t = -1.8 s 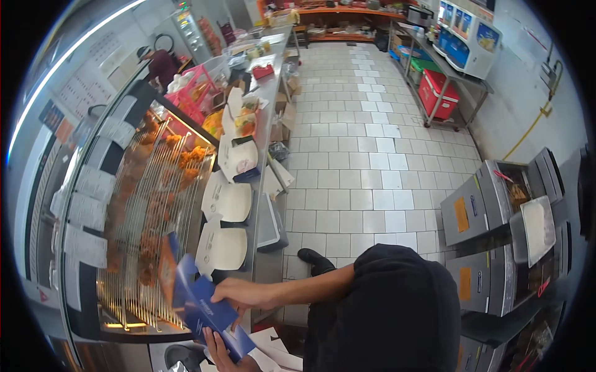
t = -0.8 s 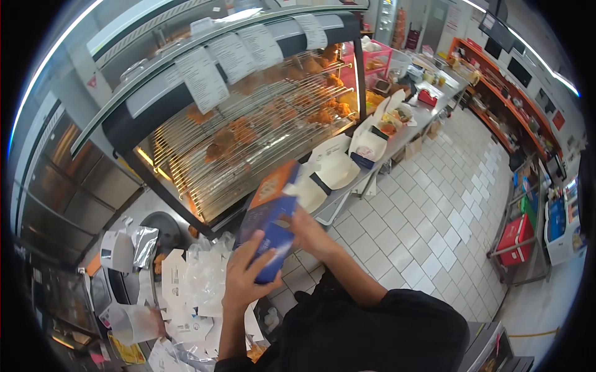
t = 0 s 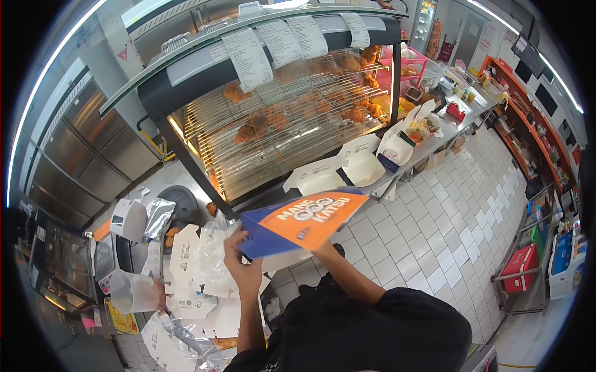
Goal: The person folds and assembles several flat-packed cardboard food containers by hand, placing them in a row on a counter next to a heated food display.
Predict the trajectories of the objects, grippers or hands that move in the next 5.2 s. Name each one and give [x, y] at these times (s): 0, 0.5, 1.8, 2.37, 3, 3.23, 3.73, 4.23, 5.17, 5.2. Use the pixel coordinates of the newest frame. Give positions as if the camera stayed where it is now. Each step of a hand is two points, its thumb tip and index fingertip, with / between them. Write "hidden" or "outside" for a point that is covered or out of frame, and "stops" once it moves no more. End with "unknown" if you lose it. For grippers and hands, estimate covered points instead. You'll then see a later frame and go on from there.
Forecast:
blue and orange cardboard food box: [298, 228] [265, 235] [255, 232] [277, 218] [286, 241] [271, 239] [284, 227] [280, 208] [294, 208] [297, 207]
open cardboard food box, white inside: [319, 179] [319, 179] [319, 179] [319, 179] [319, 179] [319, 179] [319, 179] [319, 179] [334, 187] [336, 187]
left hand: [259, 248]/[243, 232] [229, 245]/[218, 239] [271, 245]/[263, 236] [292, 272]/[298, 265] [274, 264]/[270, 245] [266, 257]/[255, 238] [225, 251]/[227, 249] [300, 215]/[289, 211] [321, 211]/[316, 214] [322, 209]/[318, 213]
right hand: [298, 222]/[306, 207] [290, 211]/[295, 202] [287, 226]/[289, 228] [282, 218]/[279, 213] [288, 218]/[280, 229] [289, 234]/[289, 232] [304, 231]/[308, 227] [356, 202]/[360, 196] [377, 174]/[381, 162] [378, 173]/[382, 161]

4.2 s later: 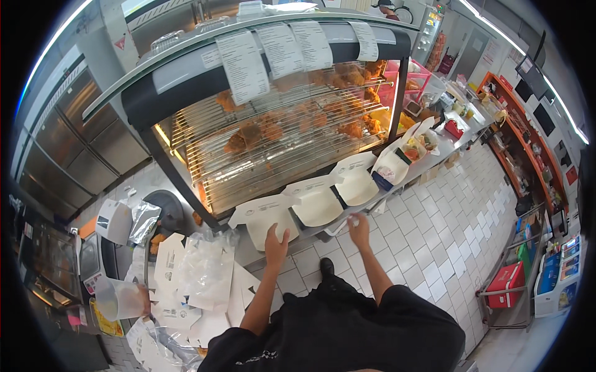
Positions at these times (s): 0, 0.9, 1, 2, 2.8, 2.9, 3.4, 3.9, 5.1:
blue and orange cardboard food box: [269, 224] [282, 223] [285, 222] [294, 210] stops
blue and orange cardboard food box: hidden hidden hidden [178, 312] [169, 313] [169, 312] [159, 309] [163, 306] [420, 179]
open cardboard food box, white inside: [316, 203] [326, 203] [328, 203] [335, 191] stops
open cardboard food box, white inside: [355, 182] [360, 184] [362, 184] [368, 175] stops
left hand: [289, 232]/[278, 226] [310, 226]/[305, 228] [312, 224]/[307, 227] [200, 302]/[188, 309] [180, 310]/[176, 321] [182, 311]/[179, 321] [167, 320]/[161, 321] [167, 338]/[161, 324] [421, 216]/[429, 189]
right hand: [346, 221]/[351, 215] [370, 192]/[376, 179] [371, 191]/[377, 179] [339, 201]/[336, 196] [282, 280]/[278, 276] [280, 281]/[276, 277] [281, 293]/[276, 289] [231, 274]/[216, 244] [431, 202]/[414, 192]

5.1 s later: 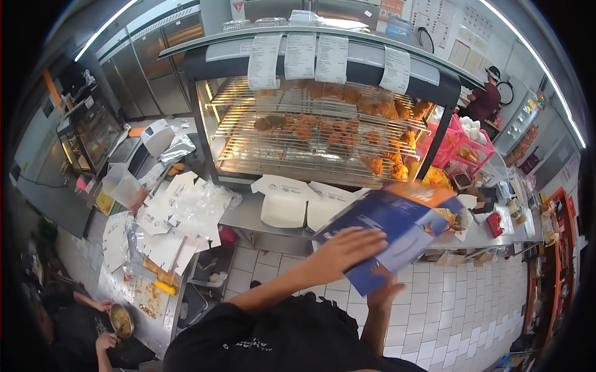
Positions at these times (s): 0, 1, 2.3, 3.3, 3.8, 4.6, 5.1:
blue and orange cardboard food box: [389, 232] [353, 231] [293, 243] [277, 263] [279, 283] [274, 224] [270, 218]
left hand: [359, 267]/[380, 242] [349, 255]/[349, 232] [266, 247]/[255, 234] [246, 257]/[237, 253] [308, 283]/[307, 279] [283, 242]/[272, 229] [272, 239]/[262, 222]
right hand: [392, 266]/[387, 248] [370, 234]/[362, 228] [313, 240]/[324, 225] [295, 254]/[296, 247] [305, 261]/[301, 257] [310, 229]/[306, 235] [321, 228]/[319, 230]

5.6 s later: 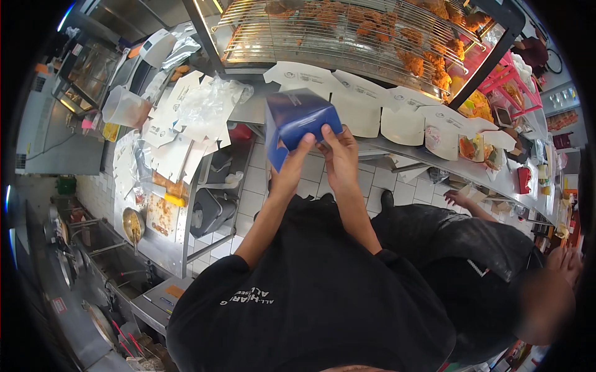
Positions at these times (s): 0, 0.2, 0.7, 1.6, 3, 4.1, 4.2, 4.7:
blue and orange cardboard food box: [298, 121] [313, 119] [289, 125] [219, 145] [213, 104] stops
blue and orange cardboard food box: hidden hidden hidden [128, 139] [111, 146] [143, 130] [149, 110] [142, 129]
left hand: [311, 137]/[300, 121] [310, 155]/[315, 152] [287, 168]/[278, 133] [198, 140]/[196, 125] [96, 159]/[95, 153] [142, 160]/[129, 146] [143, 161]/[129, 150] [146, 162]/[137, 145]
right hand: [325, 127]/[325, 126] [328, 127]/[327, 119] [305, 111]/[299, 113] [235, 143]/[245, 131] [158, 161]/[143, 143] [144, 138]/[145, 134] [143, 135]/[143, 133] [148, 128]/[149, 123]

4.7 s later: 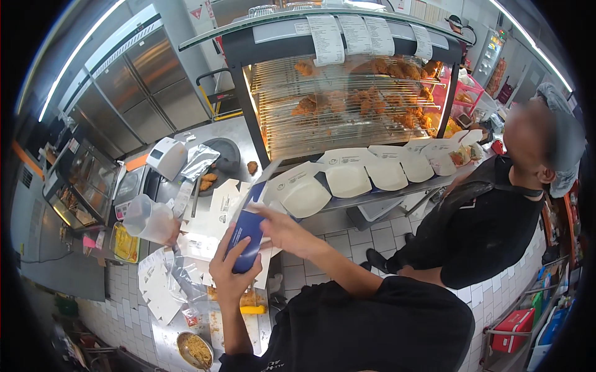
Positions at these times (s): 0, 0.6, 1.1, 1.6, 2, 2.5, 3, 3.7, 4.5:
blue and orange cardboard food box: [251, 223] [263, 224] [237, 230] [247, 246] [222, 246] [245, 241] [255, 247] [238, 230] [250, 227]
left hand: [258, 260]/[249, 241] [244, 252]/[226, 237] [206, 265]/[185, 263] [202, 273]/[190, 268] [192, 276]/[183, 272] [208, 271]/[197, 266] [239, 260]/[227, 253] [244, 246]/[228, 239] [248, 234]/[247, 230]
right hand: [260, 220]/[250, 218] [258, 228]/[248, 222] [253, 221]/[263, 196] [266, 217]/[264, 209] [251, 238]/[252, 220] [261, 207]/[257, 206] [263, 237]/[261, 229] [260, 218]/[269, 220] [252, 222]/[256, 216]

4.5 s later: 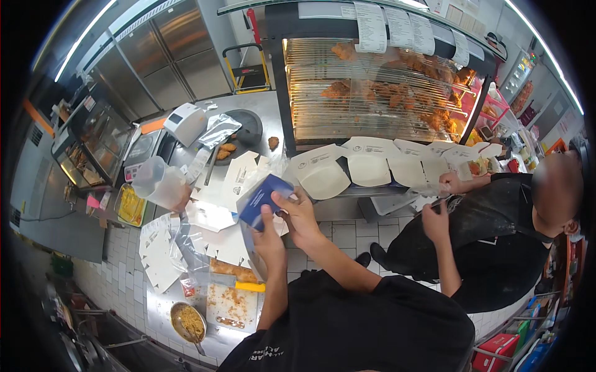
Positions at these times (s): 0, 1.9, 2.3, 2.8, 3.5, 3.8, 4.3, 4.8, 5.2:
blue and orange cardboard food box: [264, 202] [282, 175] [270, 154] stops
blue and orange cardboard food box: [212, 208] [210, 208] [203, 203] [175, 234] [224, 220] [227, 219] [245, 195] [251, 195] [277, 204]
left hand: [266, 207]/[264, 204] [219, 209]/[207, 223] [202, 209]/[195, 206] [134, 255]/[132, 240] [216, 259]/[221, 241] [221, 257]/[217, 232] [231, 248]/[216, 235] [255, 251]/[255, 232] [258, 232]/[237, 218]
right hand: [272, 195]/[276, 190] [296, 166]/[288, 165] [274, 222]/[269, 220] [238, 255]/[211, 231] [229, 213]/[218, 222] [226, 216]/[222, 212] [232, 216]/[224, 226] [266, 186]/[263, 176] [259, 211]/[258, 197]

